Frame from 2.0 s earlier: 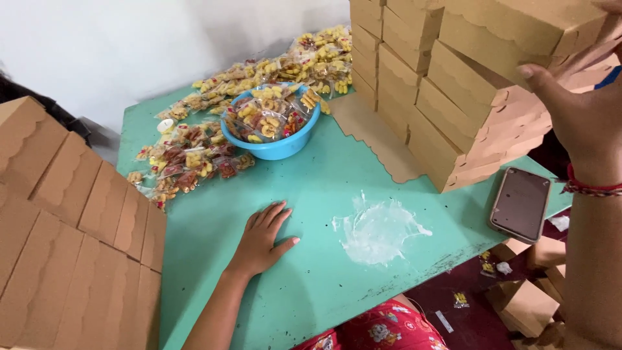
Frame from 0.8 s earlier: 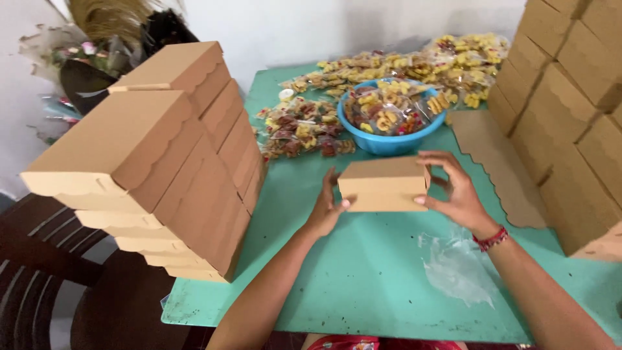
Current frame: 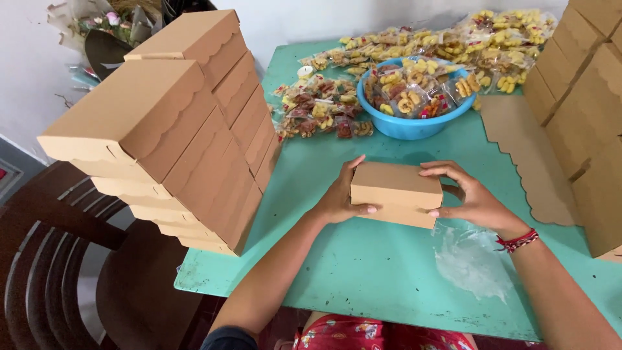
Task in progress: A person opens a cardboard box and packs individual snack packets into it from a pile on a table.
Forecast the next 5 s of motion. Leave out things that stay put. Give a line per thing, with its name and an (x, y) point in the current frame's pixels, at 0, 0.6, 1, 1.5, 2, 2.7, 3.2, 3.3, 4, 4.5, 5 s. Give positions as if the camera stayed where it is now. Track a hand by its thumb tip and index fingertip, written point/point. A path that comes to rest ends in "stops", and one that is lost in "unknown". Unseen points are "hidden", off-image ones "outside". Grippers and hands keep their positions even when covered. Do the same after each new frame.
right hand: (427, 214)/(421, 173) (428, 222)/(415, 173) (430, 226)/(415, 174) (429, 226)/(416, 174) (430, 226)/(416, 174) (430, 223)/(416, 173) (431, 221)/(416, 173) (430, 221)/(416, 173) (433, 214)/(416, 173) (432, 203)/(418, 171) (441, 186)/(420, 171)

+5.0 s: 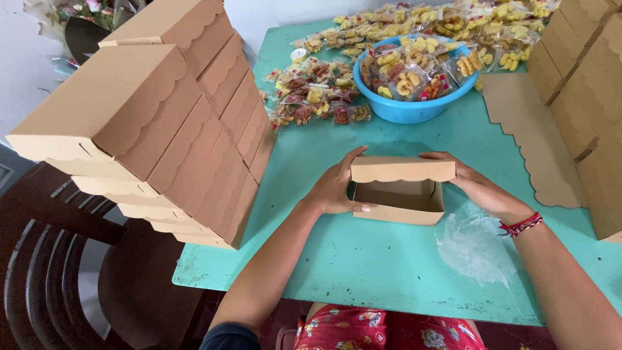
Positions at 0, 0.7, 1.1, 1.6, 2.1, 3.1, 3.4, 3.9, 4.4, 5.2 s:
brown cardboard box with scalloped lid: (400, 189) (404, 179) (403, 176) (404, 171) (404, 165) (403, 164) (403, 163) (403, 166) (404, 180) (404, 177)
left hand: (371, 208)/(366, 146) (372, 206)/(351, 166) (372, 207)/(355, 169) (373, 207)/(357, 161) (372, 207)/(353, 147) (375, 210)/(356, 140) (375, 218)/(358, 142) (375, 221)/(359, 143) (375, 225)/(364, 145) (377, 220)/(367, 145)
right hand: (441, 171)/(419, 155) (451, 154)/(430, 149) (450, 154)/(429, 149) (452, 155)/(427, 153) (453, 153)/(426, 154) (439, 166)/(460, 121) (440, 169)/(453, 128) (445, 165)/(448, 128) (449, 155)/(434, 139) (449, 156)/(440, 138)

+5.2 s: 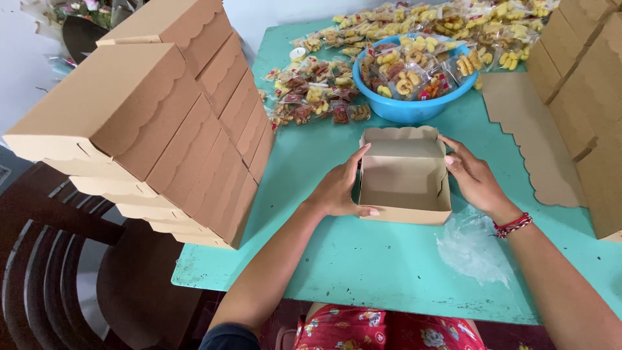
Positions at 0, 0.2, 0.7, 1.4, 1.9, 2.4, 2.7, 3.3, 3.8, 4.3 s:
right hand: (450, 155)/(440, 137) (450, 156)/(441, 137) (445, 161)/(448, 130) (436, 167)/(442, 135) stops

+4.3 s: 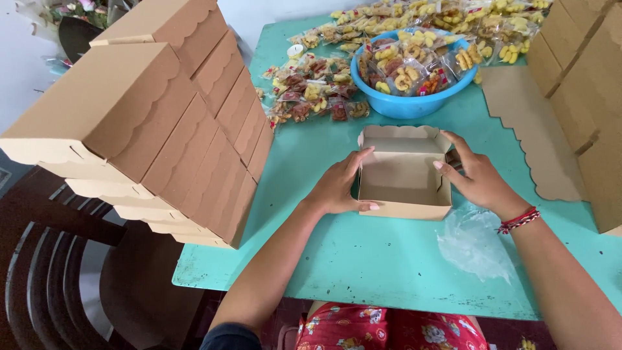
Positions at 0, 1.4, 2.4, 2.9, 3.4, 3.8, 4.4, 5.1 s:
left hand: (377, 207)/(373, 148) (378, 207)/(373, 148) (378, 210)/(375, 149) (378, 211)/(371, 145) (351, 172)/(342, 129) (342, 140)/(345, 117) (345, 142)/(333, 119) (338, 130)/(324, 101)

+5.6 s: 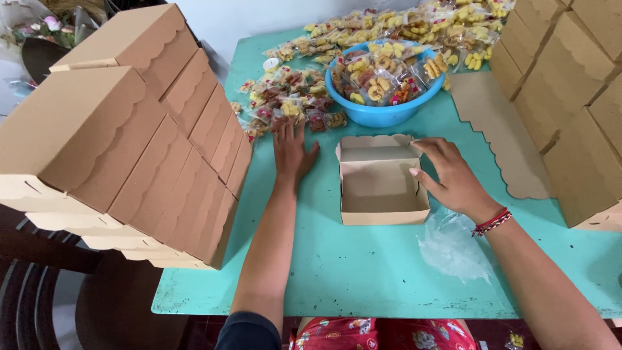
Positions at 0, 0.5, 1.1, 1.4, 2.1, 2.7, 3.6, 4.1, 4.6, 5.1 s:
small clear packet of red-orange snacks: hidden hidden hidden (297, 135) (297, 138) (295, 138) (292, 135) (302, 136) (306, 138) (307, 142)
left hand: (316, 142)/(303, 120) (317, 145)/(295, 120) (314, 144)/(294, 121) (308, 144)/(291, 127) (301, 143)/(295, 132) (305, 138)/(301, 128) (302, 127)/(299, 132) (313, 132)/(306, 130) (312, 134)/(311, 134) (306, 135)/(309, 140)

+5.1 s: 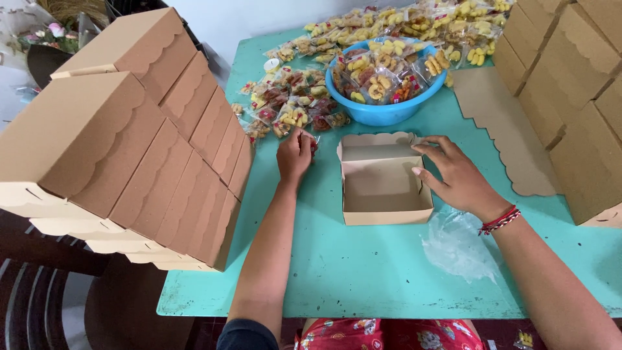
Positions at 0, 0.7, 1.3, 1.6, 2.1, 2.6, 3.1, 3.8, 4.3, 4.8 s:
small clear packet of red-orange snacks: (308, 142) (311, 139) (308, 133) (304, 134) (305, 139) (284, 127) (331, 143) (371, 186) (367, 189) (365, 190)
left hand: (308, 135)/(311, 140) (319, 145)/(309, 135) (318, 134)/(305, 142) (312, 136)/(305, 130) (319, 135)/(308, 135) (294, 123)/(291, 124) (336, 143)/(323, 132) (370, 180)/(367, 176) (361, 175)/(365, 173) (359, 178)/(366, 171)

